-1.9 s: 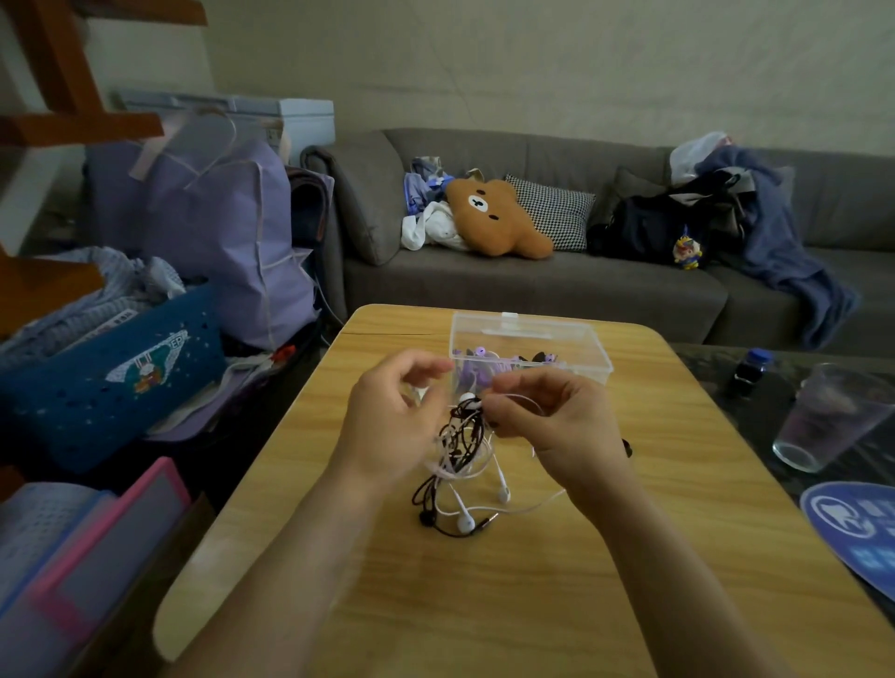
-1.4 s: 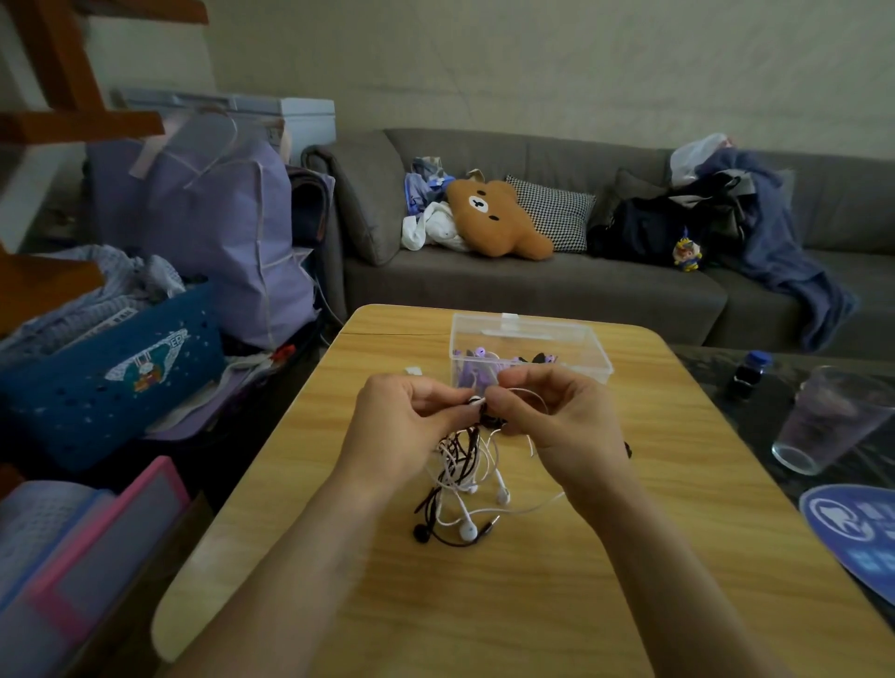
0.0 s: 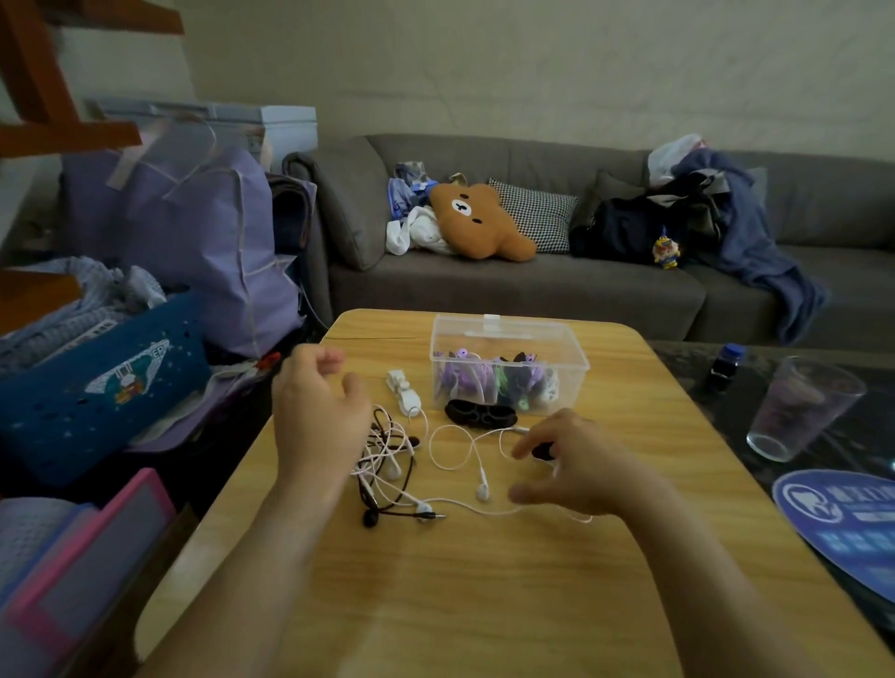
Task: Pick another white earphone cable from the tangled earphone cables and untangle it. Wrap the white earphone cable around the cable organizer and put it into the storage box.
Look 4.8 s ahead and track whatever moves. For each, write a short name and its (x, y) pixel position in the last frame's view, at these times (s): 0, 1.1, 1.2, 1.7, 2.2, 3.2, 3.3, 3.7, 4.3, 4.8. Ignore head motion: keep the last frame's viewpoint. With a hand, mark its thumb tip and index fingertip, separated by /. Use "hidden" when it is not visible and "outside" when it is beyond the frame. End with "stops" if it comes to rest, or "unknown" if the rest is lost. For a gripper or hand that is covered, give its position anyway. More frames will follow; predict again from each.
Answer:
white earphone cable: (482, 459) (548, 417) (549, 417) (523, 451) (515, 445) (512, 472) (515, 471) (540, 458) (547, 456) (539, 445)
tangled black and white earphones: (385, 468) (388, 477) (389, 477) (408, 492) (415, 492) (426, 472) (437, 467) (442, 451) (450, 434) (432, 480)
left hand: (349, 371)/(342, 354) (421, 397)/(402, 427) (415, 402)/(401, 430) (455, 409)/(467, 399) (451, 418)/(452, 443) (460, 417)/(442, 396) (459, 426)/(444, 407) (428, 408)/(420, 405) (367, 399)/(369, 352) (467, 410)/(467, 418)
right hand: (507, 493)/(509, 452) (666, 362)/(680, 375) (668, 375)/(678, 373) (524, 389)/(517, 370) (495, 395)/(488, 386) (474, 399)/(470, 401) (491, 383)/(488, 390) (624, 331)/(608, 341) (637, 353)/(601, 355) (642, 326)/(616, 329)

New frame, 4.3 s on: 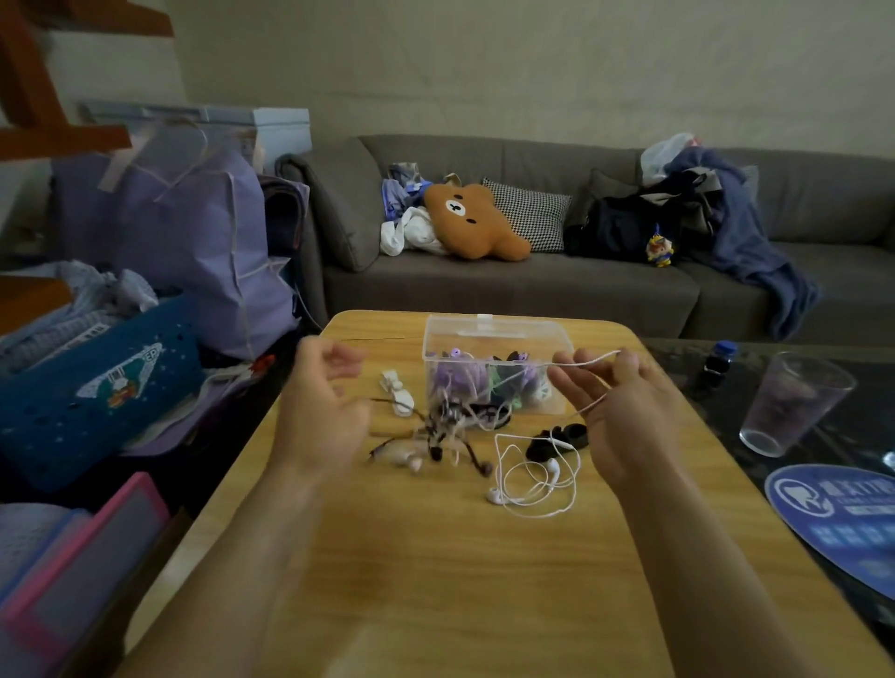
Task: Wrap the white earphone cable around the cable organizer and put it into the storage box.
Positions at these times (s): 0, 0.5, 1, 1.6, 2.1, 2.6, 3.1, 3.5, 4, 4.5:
white earphone cable: (538, 454) (530, 444) (531, 476) (524, 477) (526, 469) (488, 480) (409, 425) (496, 474) (489, 469) (398, 436)
tangled black and white earphones: (441, 433) (423, 479) (385, 492) (378, 502) stops
left hand: (358, 399)/(360, 352) (458, 409)/(459, 418) (408, 425)/(413, 429) (513, 426)/(517, 401) (431, 385)/(444, 413) (452, 401)/(473, 416) (413, 380)/(427, 376) (454, 426)/(476, 445) (408, 367)/(399, 389) (397, 362)/(414, 375)
right hand: (627, 351)/(591, 353) (631, 324)/(605, 326) (585, 333)/(584, 345) (515, 390)/(502, 352) (562, 370)/(570, 350) (470, 373)/(445, 400) (410, 461)/(408, 475) (453, 400)/(465, 444) (452, 401)/(458, 430) (389, 449)/(389, 472)

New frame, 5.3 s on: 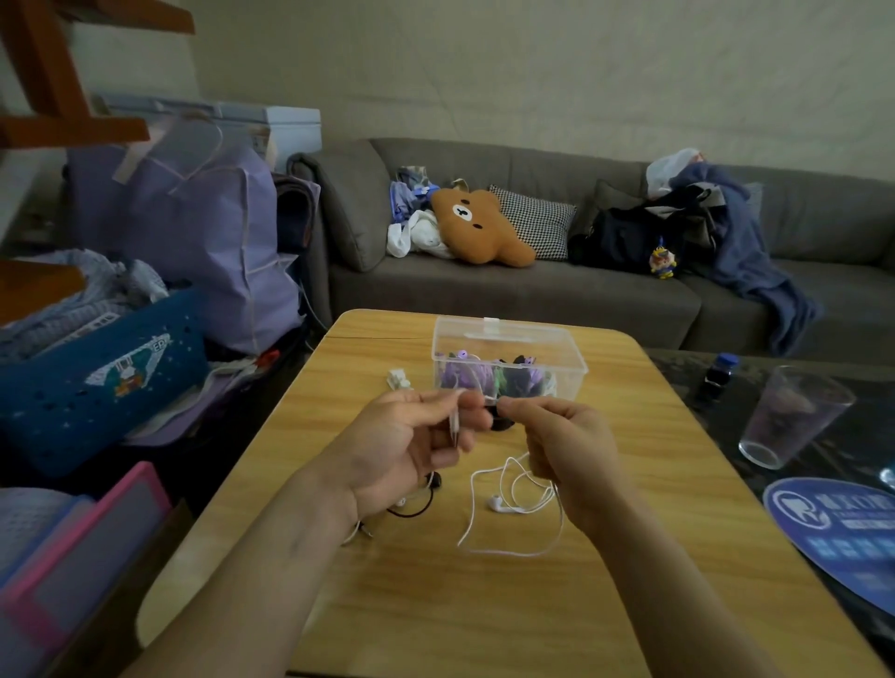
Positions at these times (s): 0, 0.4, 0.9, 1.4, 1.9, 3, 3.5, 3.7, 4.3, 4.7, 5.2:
white earphone cable: (489, 468) (391, 427) (489, 470) (444, 420) (459, 451) (494, 410) (540, 468) (550, 460) (452, 409) (616, 456) (459, 405)
left hand: (462, 401)/(484, 410) (355, 335)/(399, 348) (443, 403)/(462, 427) (414, 389)/(441, 378) (450, 389)/(452, 427) (344, 375)/(359, 378) (449, 407)/(453, 441) (473, 410)/(467, 452) (433, 368)/(459, 361) (498, 437)/(492, 476) (438, 370)/(453, 407)
right hand: (502, 402)/(499, 413) (410, 484)/(390, 489) (489, 406)/(467, 429) (461, 432)/(450, 458) (478, 390)/(467, 416) (635, 390)/(634, 408) (639, 425)/(642, 369) (611, 384)/(580, 369) (456, 430)/(454, 455) (478, 455)/(482, 473) (483, 420)/(479, 444)

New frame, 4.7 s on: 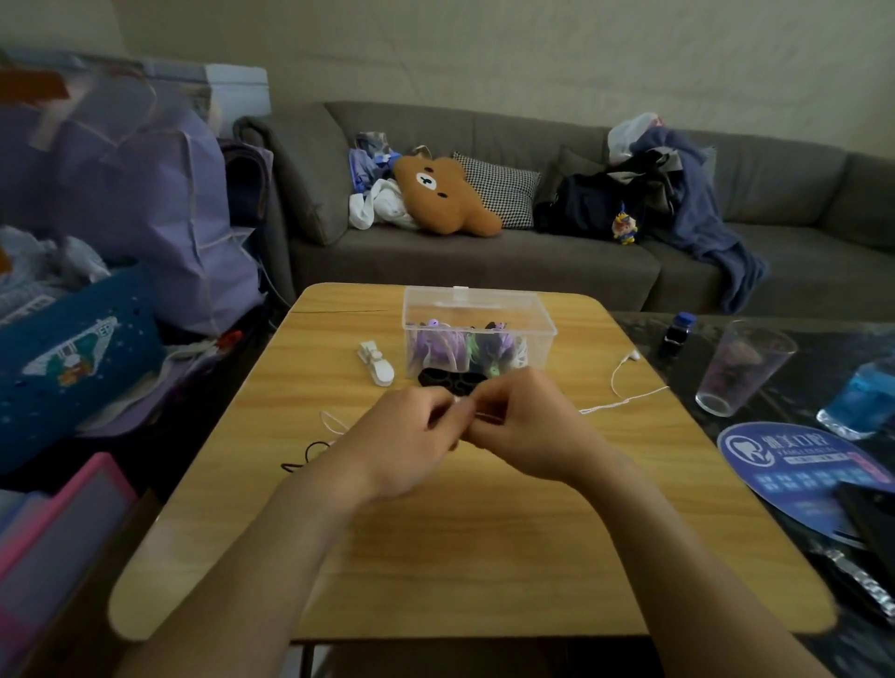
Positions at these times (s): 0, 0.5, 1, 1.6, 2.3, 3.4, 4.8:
white earphone cable: (587, 410) (433, 370) (447, 376) (447, 380) (461, 483) (432, 370) (463, 408)
left hand: (473, 399)/(469, 438) (410, 336)/(427, 372) (463, 381)/(473, 393) (431, 331)/(422, 396) (434, 355)/(430, 416) (417, 327)/(458, 372) (453, 389)/(466, 409)
right hand: (454, 418)/(458, 435) (457, 384)/(455, 408) (425, 417)/(441, 450) (485, 362)/(474, 391) (437, 367)/(422, 412) (445, 364)/(432, 347) (473, 397)/(455, 380)

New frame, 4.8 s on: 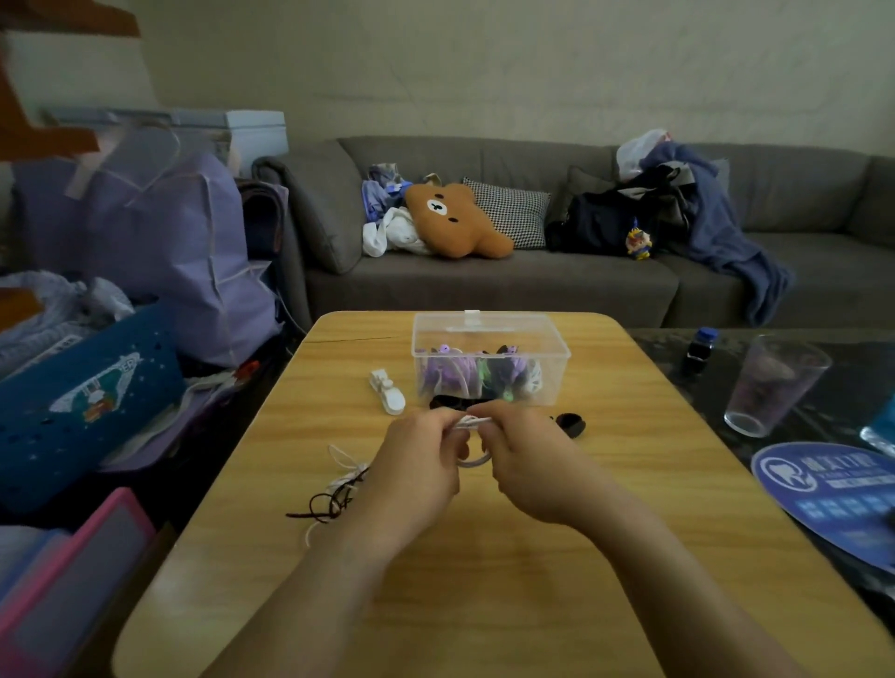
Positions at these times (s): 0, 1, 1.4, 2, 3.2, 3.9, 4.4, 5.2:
white earphone cable: (473, 438) (458, 423) (486, 359) (454, 403) (455, 407) (436, 434) (463, 401) (460, 419)
white cable organizer: (387, 391) (382, 387) (389, 357) (417, 429) (408, 440) (463, 419) (445, 419) (454, 417)
left hand: (460, 418)/(475, 438) (388, 377)/(374, 386) (390, 332)/(428, 348) (425, 381)/(445, 411) (449, 405)/(446, 426) (502, 444)/(488, 414) (470, 407)/(449, 380) (459, 419)/(467, 402)
right hand: (482, 425)/(464, 408) (473, 409)/(473, 433) (491, 357)/(475, 391) (464, 391)/(460, 421) (467, 395)/(464, 428) (466, 451)/(439, 462) (466, 404)/(460, 418) (454, 423)/(461, 411)

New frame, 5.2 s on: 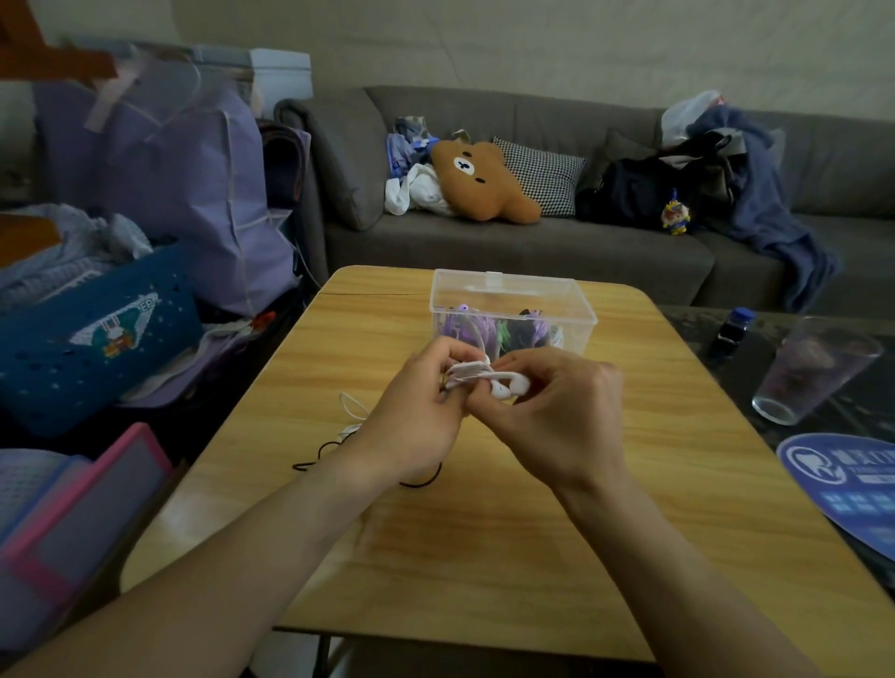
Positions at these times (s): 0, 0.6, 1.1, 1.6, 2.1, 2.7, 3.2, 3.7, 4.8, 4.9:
white earphone cable: (478, 376) (482, 382) (487, 375) (477, 366) (478, 359) (457, 373) (476, 371) (460, 379) (466, 345) (464, 345)
white cable organizer: (473, 373) (468, 380) (473, 368) (462, 357) (465, 355) (462, 352) (470, 369) (461, 368) (455, 318) (460, 318)
left hand: (477, 377)/(487, 361) (484, 387)/(485, 386) (476, 370)/(476, 381) (467, 353)/(470, 358) (463, 329)/(476, 341) (460, 326)/(462, 317) (468, 334)/(471, 341) (474, 335)/(464, 344) (451, 308)/(460, 333) (454, 298)/(469, 337)
right hand: (472, 380)/(480, 368) (478, 391)/(481, 389) (479, 377)/(475, 382) (470, 370)/(473, 368) (475, 376)/(475, 353) (475, 378)/(467, 330) (508, 349)/(478, 360) (476, 347)/(479, 352) (461, 361)/(464, 362) (456, 362)/(464, 362)

